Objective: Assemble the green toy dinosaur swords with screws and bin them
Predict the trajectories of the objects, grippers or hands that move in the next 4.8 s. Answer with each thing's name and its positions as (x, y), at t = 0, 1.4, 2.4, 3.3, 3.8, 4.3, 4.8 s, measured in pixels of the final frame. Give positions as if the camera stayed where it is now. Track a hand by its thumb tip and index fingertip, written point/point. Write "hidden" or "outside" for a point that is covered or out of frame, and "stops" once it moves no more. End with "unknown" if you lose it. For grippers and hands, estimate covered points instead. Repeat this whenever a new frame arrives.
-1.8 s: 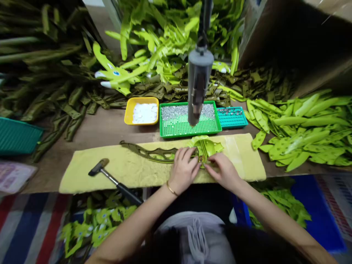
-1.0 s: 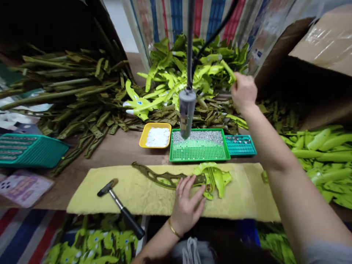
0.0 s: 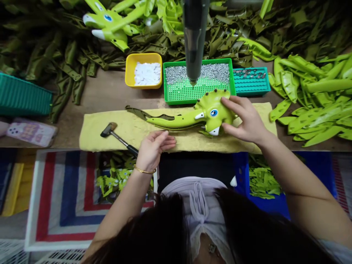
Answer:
green dinosaur half shell with olive blade: (190, 126) (185, 119) (191, 115) (187, 111) (187, 111) (201, 117) (205, 110)
green dinosaur face shell with blue eye: (203, 115) (187, 114) (197, 110) (203, 116) (203, 116) (209, 116) (208, 110)
long olive lattice blade: hidden hidden hidden hidden hidden outside (342, 114)
left hand: (170, 130)/(168, 133) (200, 141)/(185, 123) (184, 119)/(185, 107) (166, 124)/(173, 118) (213, 115)/(209, 95) (220, 124)/(214, 110) (220, 125)/(217, 109)
right hand: (223, 124)/(219, 98) (226, 108)/(223, 126) (229, 117)/(228, 101) (286, 33)/(302, 32) outside unknown

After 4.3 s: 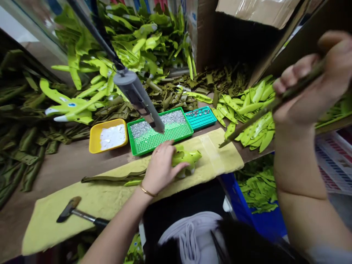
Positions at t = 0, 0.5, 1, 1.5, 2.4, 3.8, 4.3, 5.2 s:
green dinosaur half shell with olive blade: (162, 169) (164, 161) (165, 160) (166, 161) (157, 155) (161, 158) (163, 155) (173, 160)
green dinosaur face shell with blue eye: (173, 161) (171, 156) (173, 157) (173, 155) (168, 147) (166, 154) (168, 153) (174, 162)
long olive lattice blade: (281, 99) (252, 135) (251, 130) (224, 99) (217, 93) (207, 97) (207, 97) (218, 102)
small olive handle cover: hidden hidden hidden hidden hidden (199, 133) (192, 130) (193, 138)
left hand: (186, 162)/(177, 153) (187, 163)/(180, 151) (188, 164)/(181, 151) (188, 160)/(179, 146) (183, 149)/(180, 139) (186, 144)/(182, 135) (186, 146)/(183, 137) (199, 145)/(191, 143)
right hand: (325, 60)/(319, 51) (205, 151)/(198, 142) (205, 153)/(195, 144) (200, 137)/(192, 136) unknown

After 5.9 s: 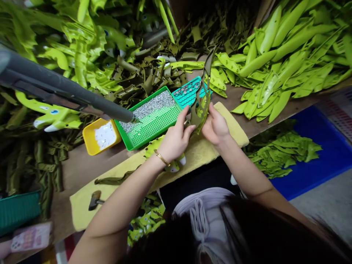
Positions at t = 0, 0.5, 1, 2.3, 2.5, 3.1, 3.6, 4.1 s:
green dinosaur half shell with olive blade: (157, 155) (154, 163) (150, 165) (153, 157) (145, 157) (143, 168) (146, 164) (146, 165)
green dinosaur face shell with blue eye: (162, 154) (160, 161) (157, 163) (160, 158) (152, 159) (151, 165) (151, 162) (152, 162)
long olive lattice blade: (205, 84) (203, 88) (203, 85) (206, 104) (196, 109) (197, 115) (203, 109) (205, 112)
curved green blade cover: (203, 114) (201, 113) (201, 112) (201, 120) (191, 124) (193, 127) hidden hidden
curved green blade cover: hidden hidden hidden hidden hidden (278, 107) (194, 131) (194, 136)
left hand: (193, 127)/(188, 109) (192, 131)/(189, 110) (191, 131)/(189, 109) (197, 137)/(193, 131) (188, 139)/(185, 133) (190, 142)/(190, 138) (195, 142)/(191, 141) (196, 147)/(191, 144)
right hand: (211, 99)/(196, 99) (208, 104)/(196, 102) (207, 103)/(197, 103) (233, 97)/(240, 82) (272, 74)/(269, 65) (277, 64)/(281, 75) (197, 140)/(193, 126) (194, 143)/(187, 135)

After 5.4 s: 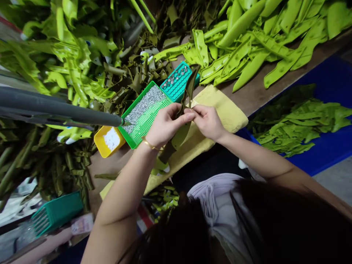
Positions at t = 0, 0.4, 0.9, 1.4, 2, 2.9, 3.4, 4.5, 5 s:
gray electric screwdriver: (52, 110) (52, 110) (52, 110) (52, 110) (52, 110) (52, 110) hidden (135, 82) (157, 100)
green dinosaur half shell with olive blade: (154, 165) (155, 157) (157, 159) (155, 160) (136, 170) (127, 167) stops
green dinosaur face shell with blue eye: (158, 165) (160, 156) (161, 158) (160, 160) (144, 166) (133, 165) stops
long olive lattice blade: (188, 95) (189, 75) (190, 81) (184, 83) (186, 125) (164, 127) stops
small olive handle cover: (168, 152) (174, 139) (174, 142) hidden hidden hidden hidden (157, 146) (157, 146)
curved green blade cover: (186, 121) (184, 104) (184, 110) (181, 112) (193, 132) (180, 129) stops
left hand: (198, 120)/(184, 119) (183, 123)/(179, 129) (185, 126)/(181, 128) (182, 122)/(176, 127) (184, 150)/(178, 140) (177, 152)/(174, 142) (167, 148)/(164, 139) (164, 147)/(161, 144) (164, 146)/(161, 143)
right hand: (186, 105)/(197, 118) (176, 130)/(185, 135) (176, 132)/(183, 137) (177, 120)/(185, 125) (149, 93)/(161, 101) (59, 100)/(69, 101) unknown

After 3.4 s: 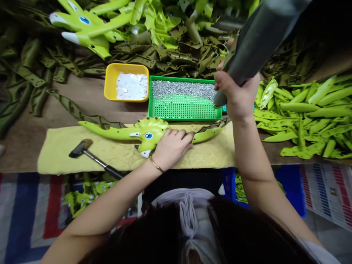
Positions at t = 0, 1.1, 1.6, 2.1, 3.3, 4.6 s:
gray electric screwdriver: hidden (288, 105) (278, 126) (269, 125) (276, 73) hidden
left hand: (191, 145)/(192, 134) (190, 142)/(185, 136) stops

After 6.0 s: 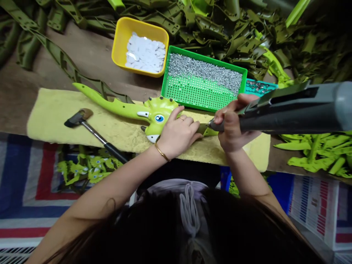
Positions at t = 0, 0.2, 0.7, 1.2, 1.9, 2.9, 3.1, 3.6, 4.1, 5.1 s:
gray electric screwdriver: (286, 110) (305, 68) (295, 47) (299, 119) (286, 100) (267, 82) (258, 75) (285, 25) (271, 25) (190, 160)
green dinosaur half shell with olive blade: (135, 106) (135, 106) (135, 105) (152, 107) stops
green dinosaur face shell with blue eye: (152, 117) (152, 117) (152, 116) (169, 118) stops
long olive lattice blade: (226, 121) (226, 121) (219, 121) hidden hidden hidden hidden (217, 132) (217, 132) hidden
small olive handle cover: (201, 128) (201, 128) (193, 128) (203, 134) (198, 134) (198, 134) (198, 134) (198, 134) (198, 134) hidden
curved green blade cover: (211, 131) (211, 131) (218, 129) hidden hidden hidden hidden hidden hidden hidden
left hand: (201, 133)/(198, 127) (201, 134)/(200, 126) (155, 133)/(144, 126) (175, 133)/(160, 128) (174, 135)/(161, 131) (173, 135)/(161, 131) (174, 134)/(161, 131) (178, 134)/(165, 132) (179, 139)/(166, 131) (181, 146)/(167, 132)
right hand: (227, 111)/(240, 93) (277, 61)/(286, 53) (252, 53)/(251, 51) (261, 116)/(291, 82) (217, 102)/(242, 73) (227, 84)/(256, 46) (204, 96)/(225, 65) (249, 25)/(270, 9) (237, 27)/(244, 29) (162, 163)/(174, 129)

